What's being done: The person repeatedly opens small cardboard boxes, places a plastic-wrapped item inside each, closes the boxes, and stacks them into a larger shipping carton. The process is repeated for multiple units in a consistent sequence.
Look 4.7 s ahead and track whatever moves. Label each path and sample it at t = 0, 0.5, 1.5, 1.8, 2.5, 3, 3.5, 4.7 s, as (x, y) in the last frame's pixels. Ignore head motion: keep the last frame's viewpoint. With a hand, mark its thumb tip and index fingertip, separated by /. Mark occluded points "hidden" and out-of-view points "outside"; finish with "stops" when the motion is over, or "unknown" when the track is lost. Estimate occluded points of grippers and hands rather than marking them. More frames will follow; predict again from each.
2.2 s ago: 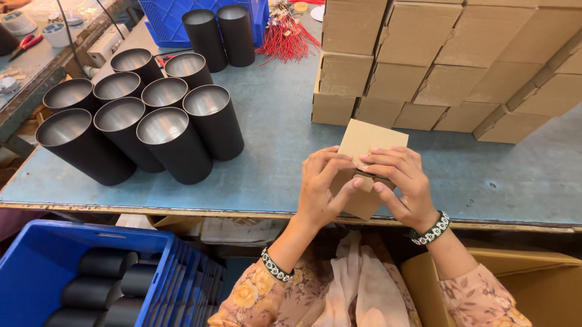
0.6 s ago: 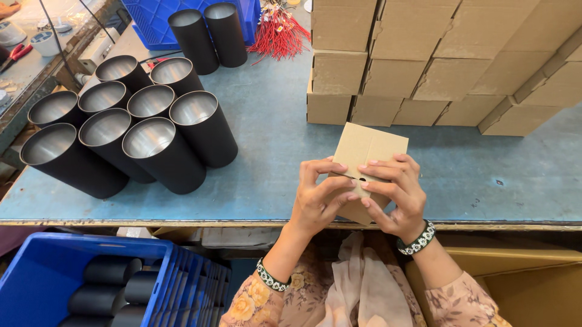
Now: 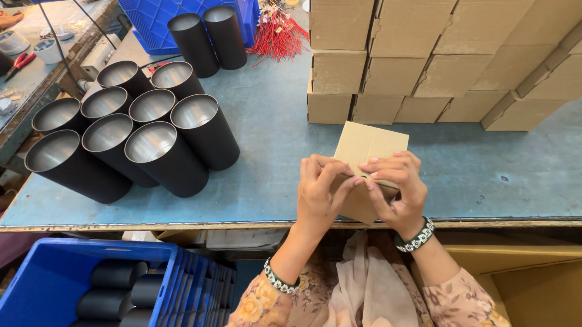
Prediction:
small cardboard box: (368, 170) (376, 175) (580, 144) (540, 176) stops
left hand: (360, 179)/(347, 169) (352, 174)/(346, 166) (321, 273)/(326, 263) outside/(316, 302) outside outside outside (316, 272)/(318, 263)
right hand: (370, 178)/(380, 175) (359, 184)/(363, 149) (506, 190)/(574, 174) (574, 277)/outside outside outside outside outside

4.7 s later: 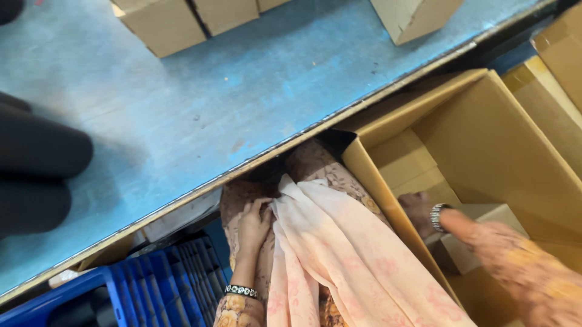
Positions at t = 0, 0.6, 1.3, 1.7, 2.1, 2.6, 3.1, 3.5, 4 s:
small cardboard box: (436, 232) (384, 129) (258, 118) (241, 117) (247, 125) (256, 126) (270, 118) (269, 114) (255, 133)
left hand: (269, 210)/(268, 200) (381, 248)/(294, 173) (301, 151)/(222, 128) (298, 148)/(217, 151) (292, 154)/(215, 113) (263, 150)/(228, 155) (246, 153)/(218, 149) (240, 112)/(230, 72) (196, 67)/(171, 28)
right hand: (420, 240)/(394, 211) (439, 148)/(388, 111) (311, 131)/(308, 83) (233, 123)/(223, 61) (219, 77)/(220, 46) (240, 132)/(226, 55) outside (308, 49)/(281, 14) (304, 131)/(242, 97)

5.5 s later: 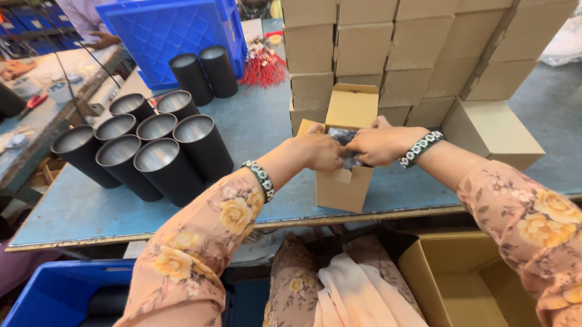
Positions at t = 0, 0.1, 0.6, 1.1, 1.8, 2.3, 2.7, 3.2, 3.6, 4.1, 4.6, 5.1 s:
small cardboard box: (344, 170) (347, 174) (347, 174) (346, 176) (337, 176) (333, 179) (324, 178) (323, 177) (333, 183) (332, 180) (330, 190) (333, 188)
black metal cylinder: (343, 141) (343, 141) (343, 141) (348, 153) (342, 133) (337, 114) (306, 103) (316, 92) (160, 152) (64, 188) (91, 182) (91, 182)
clear plastic bag: (344, 144) (347, 147) (353, 144) (347, 151) (339, 125) (349, 97) (328, 91) (328, 94) (316, 128) (339, 120) (336, 136) (354, 146)
left hand: (342, 161)/(342, 161) (340, 165)/(337, 166) (349, 130)/(346, 129) (340, 159)/(358, 130) (348, 173)/(353, 157) (337, 114)/(347, 109) (322, 72)/(325, 54) (305, 60)/(297, 45) unknown
right hand: (363, 157)/(350, 158) (365, 161)/(357, 161) (392, 136)/(395, 128) (355, 187)/(369, 121) (348, 182)/(362, 119) (344, 152)/(369, 92) (326, 157)/(345, 108) (345, 129)/(364, 101) (362, 151)/(356, 151) (355, 166)/(364, 168) (347, 173)/(350, 173) (373, 161)/(371, 155)

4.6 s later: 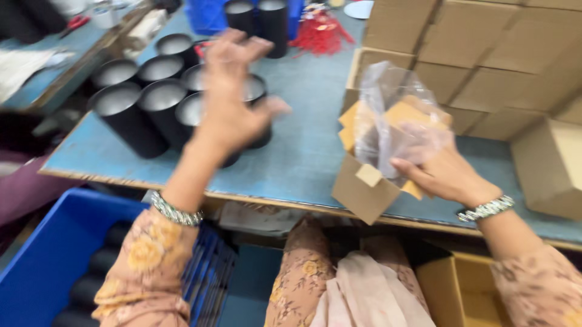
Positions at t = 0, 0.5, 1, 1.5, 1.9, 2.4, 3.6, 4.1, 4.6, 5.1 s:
small cardboard box: (373, 180) (377, 179) (366, 173) (395, 171) (394, 164) (380, 176) (386, 167) (398, 163) (477, 155) (555, 148)
clear plastic bag: (396, 123) (415, 139) (396, 155) (403, 158) hidden hidden hidden hidden hidden hidden
left hand: (283, 109)/(259, 52) (398, 143)/(409, 138) (401, 142)/(392, 133) (425, 180)/(400, 121) (432, 190)/(409, 153) (379, 188)/(372, 170) (372, 177)/(346, 153) (320, 149)/(314, 139) (324, 161)/(322, 158) (327, 165)/(325, 162)
right hand: (398, 166)/(398, 167) (434, 161)/(432, 153) (414, 164)/(405, 151) (419, 148)/(411, 133) (417, 140)/(430, 116) (396, 157)/(391, 139) (369, 190)/(379, 170) (374, 179)/(375, 154) (445, 184)/(479, 148) (495, 187)/(545, 169)

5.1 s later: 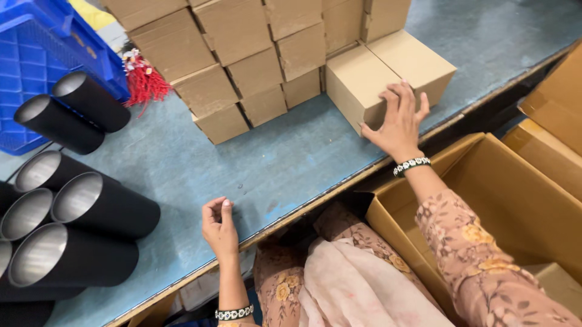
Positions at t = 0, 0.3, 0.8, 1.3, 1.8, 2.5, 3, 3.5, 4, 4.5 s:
small cardboard box: (364, 88) (360, 113) stops
small cardboard box: hidden hidden (519, 296) (499, 298) (463, 223) (303, 171) (282, 164) (288, 171) (295, 162) (281, 179)
left hand: (227, 203)/(224, 201) (222, 215)/(220, 215) (226, 211)/(223, 211) (237, 206)/(236, 206) (237, 204)/(234, 204) (321, 210)/(265, 180) (300, 196)/(253, 190) (277, 191)/(252, 188) (273, 189)/(260, 189) (262, 159)/(247, 141)
right hand: (364, 128)/(382, 95) (433, 157)/(456, 134) outside/(515, 290) outside/(480, 278) (489, 239)/(494, 198) (380, 171)/(363, 142) (304, 159)/(305, 132) (264, 134)/(259, 114) (312, 146)/(299, 133) (313, 181)/(281, 150)

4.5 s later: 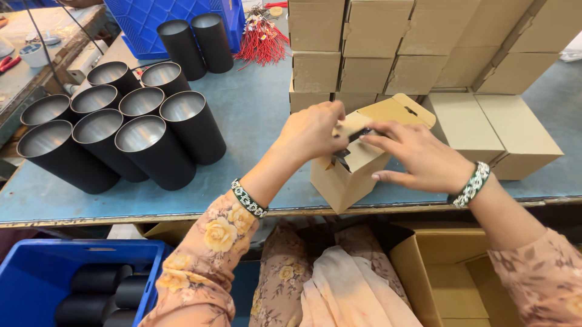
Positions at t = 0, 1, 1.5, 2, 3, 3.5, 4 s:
small cardboard box: (350, 163) (353, 165) (352, 166) (352, 171) (356, 170) (348, 178) (354, 173)
black metal cylinder: (354, 148) (354, 148) (354, 148) (354, 148) (374, 155) (363, 125) (303, 93)
clear plastic bag: hidden (360, 139) (363, 140) (368, 148) (374, 140) (377, 150) (376, 146)
left hand: (342, 140)/(337, 119) (309, 116)/(314, 108) (344, 152)/(335, 150) (383, 131)/(376, 133) (358, 164)/(363, 155) (359, 148)/(359, 140) (329, 121)/(316, 100)
right hand: (378, 178)/(365, 138) (407, 174)/(408, 157) (379, 150)/(383, 145) (408, 159)/(411, 152) (385, 189)/(404, 111) (350, 185)/(399, 112) (379, 147)/(384, 143)

